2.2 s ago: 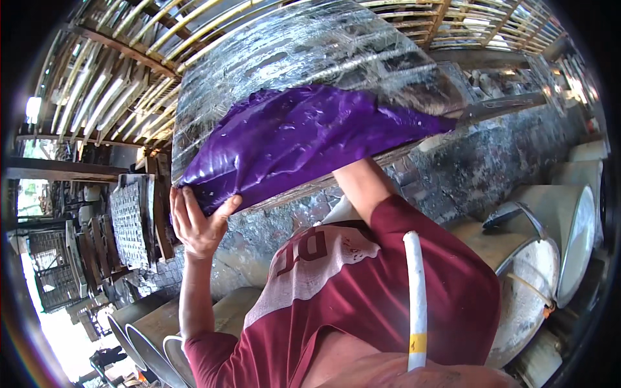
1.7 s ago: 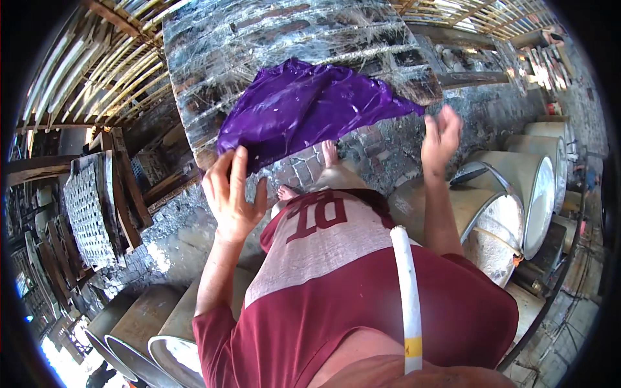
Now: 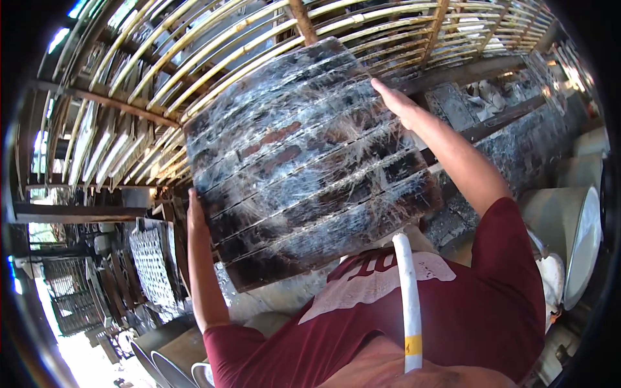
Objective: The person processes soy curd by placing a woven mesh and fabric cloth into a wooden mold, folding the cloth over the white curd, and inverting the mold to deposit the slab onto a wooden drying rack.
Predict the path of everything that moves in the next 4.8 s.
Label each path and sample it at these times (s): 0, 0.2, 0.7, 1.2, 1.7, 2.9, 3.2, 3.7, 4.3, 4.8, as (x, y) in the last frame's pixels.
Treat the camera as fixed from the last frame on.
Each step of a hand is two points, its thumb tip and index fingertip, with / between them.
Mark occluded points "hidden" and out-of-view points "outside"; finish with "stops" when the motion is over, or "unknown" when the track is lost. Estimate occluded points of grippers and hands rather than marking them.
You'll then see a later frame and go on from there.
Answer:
purple cloth: hidden hidden hidden (331, 189) (331, 189) (290, 201) (306, 237) (227, 136) (241, 54) (223, 65)
dark wooden mold with woven lining: (306, 165) (299, 170) (445, 137) (450, 111) (452, 100) (457, 110) stops
left hand: (191, 188)/(208, 188) (157, 188)/(170, 189) (227, 77)/(236, 87) (324, 17)/outside (219, 316)/(225, 314) (218, 272)/(218, 266) (191, 278)/(183, 266) (87, 169)/(93, 160) (201, 93)/(192, 98) (251, 93)/(246, 93)
right hand: (373, 80)/(381, 90) (360, 87)/(360, 98) (502, 59)/(490, 52) unknown

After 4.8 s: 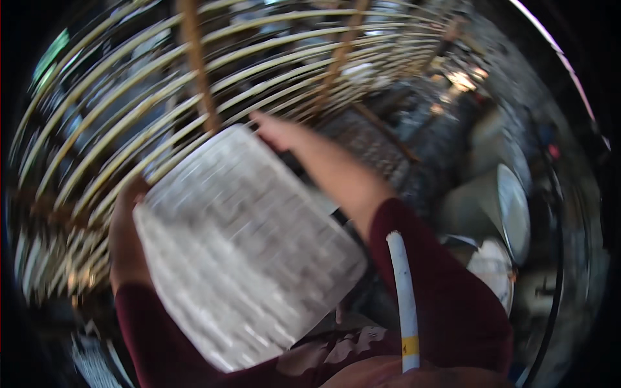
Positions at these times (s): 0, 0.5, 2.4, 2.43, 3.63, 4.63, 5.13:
purple cloth: (141, 143) (120, 159) (378, 144) stops
framed woven bamboo tray: hidden hidden hidden hidden hidden (155, 179) (174, 264)
left hand: (161, 178)/(155, 178) (59, 133)/(53, 130) unknown
right hand: (253, 115)/(246, 147) (253, 105)/(247, 131) (540, 188)/(533, 190) (535, 175)/(526, 173) unknown

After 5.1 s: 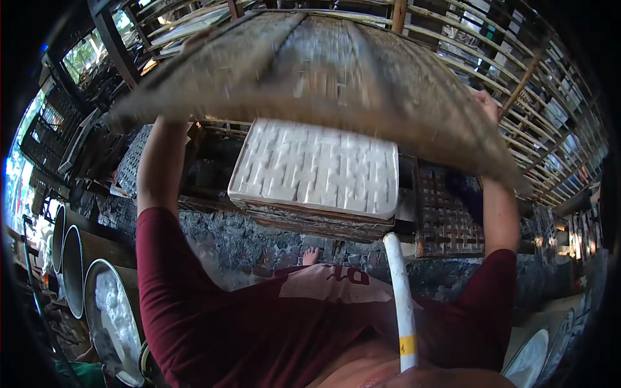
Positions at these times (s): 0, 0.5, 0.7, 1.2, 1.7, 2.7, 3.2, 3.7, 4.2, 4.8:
white soy curd slab: (316, 165) hidden hidden hidden hidden hidden (318, 79) (338, 237) hidden hidden
framed woven bamboo tray: (320, 78) (318, 146) (318, 149) (321, 150) (326, 152) outside (307, 175) (321, 240) (321, 236) (337, 220)
light brown wooden board with battens: hidden hidden hidden hidden hidden hidden (331, 17) (331, 151) (331, 161) (333, 173)
left hand: (207, 37)/(221, 34) (247, 119)/(250, 114) (251, 130)/(255, 120) (247, 123)/(258, 128) (257, 121)/(264, 133) unknown
right hand: (477, 96)/(458, 85) (423, 141)/(417, 139) (422, 146)/(411, 146) (420, 142)/(406, 148) (406, 147)/(401, 152) unknown

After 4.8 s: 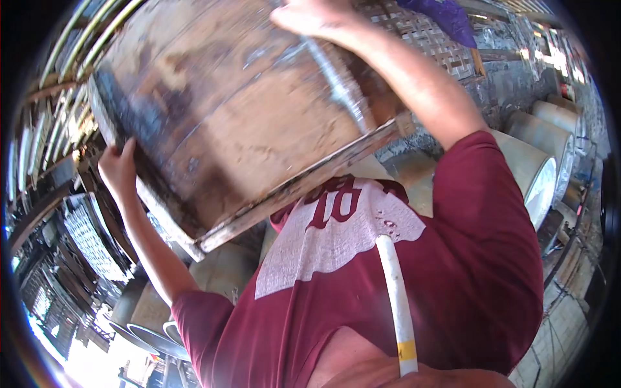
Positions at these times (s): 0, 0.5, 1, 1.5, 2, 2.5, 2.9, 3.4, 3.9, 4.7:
white soy curd slab: hidden hidden (208, 120) (208, 120) (208, 120) (208, 120) (208, 120) (208, 120) (208, 120) (172, 112)
framed woven bamboo tray: (306, 182) (306, 182) (306, 182) (306, 182) (306, 182) (306, 182) (306, 182) (306, 182) (306, 182) (258, 207)
light brown wooden board with battens: (233, 116) (345, 32) (421, 43) (415, 43) (439, 90) stops
woven mesh with green string: hidden hidden (181, 92) (181, 92) (194, 93) (203, 78) (179, 71) outside (429, 19) (429, 19)
left hand: (131, 143)/(122, 150) outside/(208, 6) (399, 20)/(389, 15) (441, 25)/(421, 8) (94, 257)/(93, 250) (253, 239)/(256, 239) (280, 235)/(283, 236) (278, 244)/(280, 242) (149, 243)/(151, 237) (116, 190)/(133, 181)
right hand: (284, 5)/(298, 4) (418, 17)/(420, 20) (465, 55)/(468, 58) (453, 36)/(461, 34) (258, 54)/(244, 43) (239, 72)/(229, 61) (216, 70)/(216, 48) outside (398, 59)/(395, 61) (450, 39)/(404, 67)

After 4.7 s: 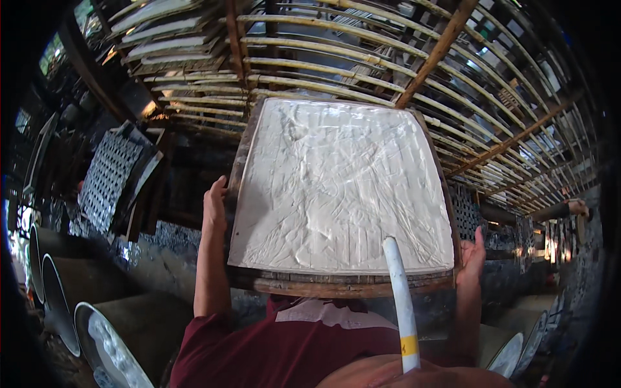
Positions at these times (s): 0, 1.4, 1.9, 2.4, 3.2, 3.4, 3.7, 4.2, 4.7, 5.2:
white soy curd slab: (342, 186) (322, 36) (329, 21) (331, 11) stops
framed woven bamboo tray: (342, 281) (316, 74) (326, 40) (326, 31) stops
reddish brown wooden lid: hidden (327, 188) (327, 188) (327, 188) (337, 185) (345, 187) (363, 194) (465, 232) (462, 240) (467, 235)
left hand: (221, 177)/(230, 189) (207, 49)/(211, 62) (225, 17)/(213, 27) (245, 129)/(233, 122) (320, 245)/(319, 238) (308, 220)/(299, 204) (243, 208)/(236, 196) (389, 219)/(380, 204) (440, 247)/(443, 236) (360, 233)/(359, 227)
right hand: (479, 228)/(452, 240) (429, 106)/(427, 96) (412, 54)/(411, 55) (360, 170)/(363, 166) (334, 247)/(332, 236) (337, 240)/(335, 230) (339, 235)/(336, 226) (447, 258)/(449, 254) (456, 270)/(455, 267) (434, 246)/(438, 236)

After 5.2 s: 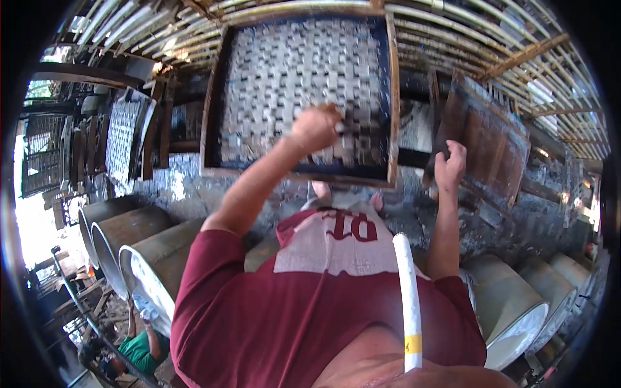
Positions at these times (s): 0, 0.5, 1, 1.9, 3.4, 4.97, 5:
gray woven mesh: (301, 92) (302, 85) (414, 81) (490, 140) stops
black cloth: (301, 169) (301, 169) (301, 169) (294, 104) (311, 132) (291, 177) (275, 170)
left hand: (334, 132)/(333, 124) (337, 122)/(337, 111) (244, 75)/(243, 64) (246, 41)/(247, 38) (173, 169)/(183, 151) outside (200, 11)/(199, 11)
right hand: (444, 154)/(449, 142) (382, 105)/(388, 109) (522, 134)/(517, 111) (394, 106)/(394, 99) (381, 163)/(380, 132) unknown

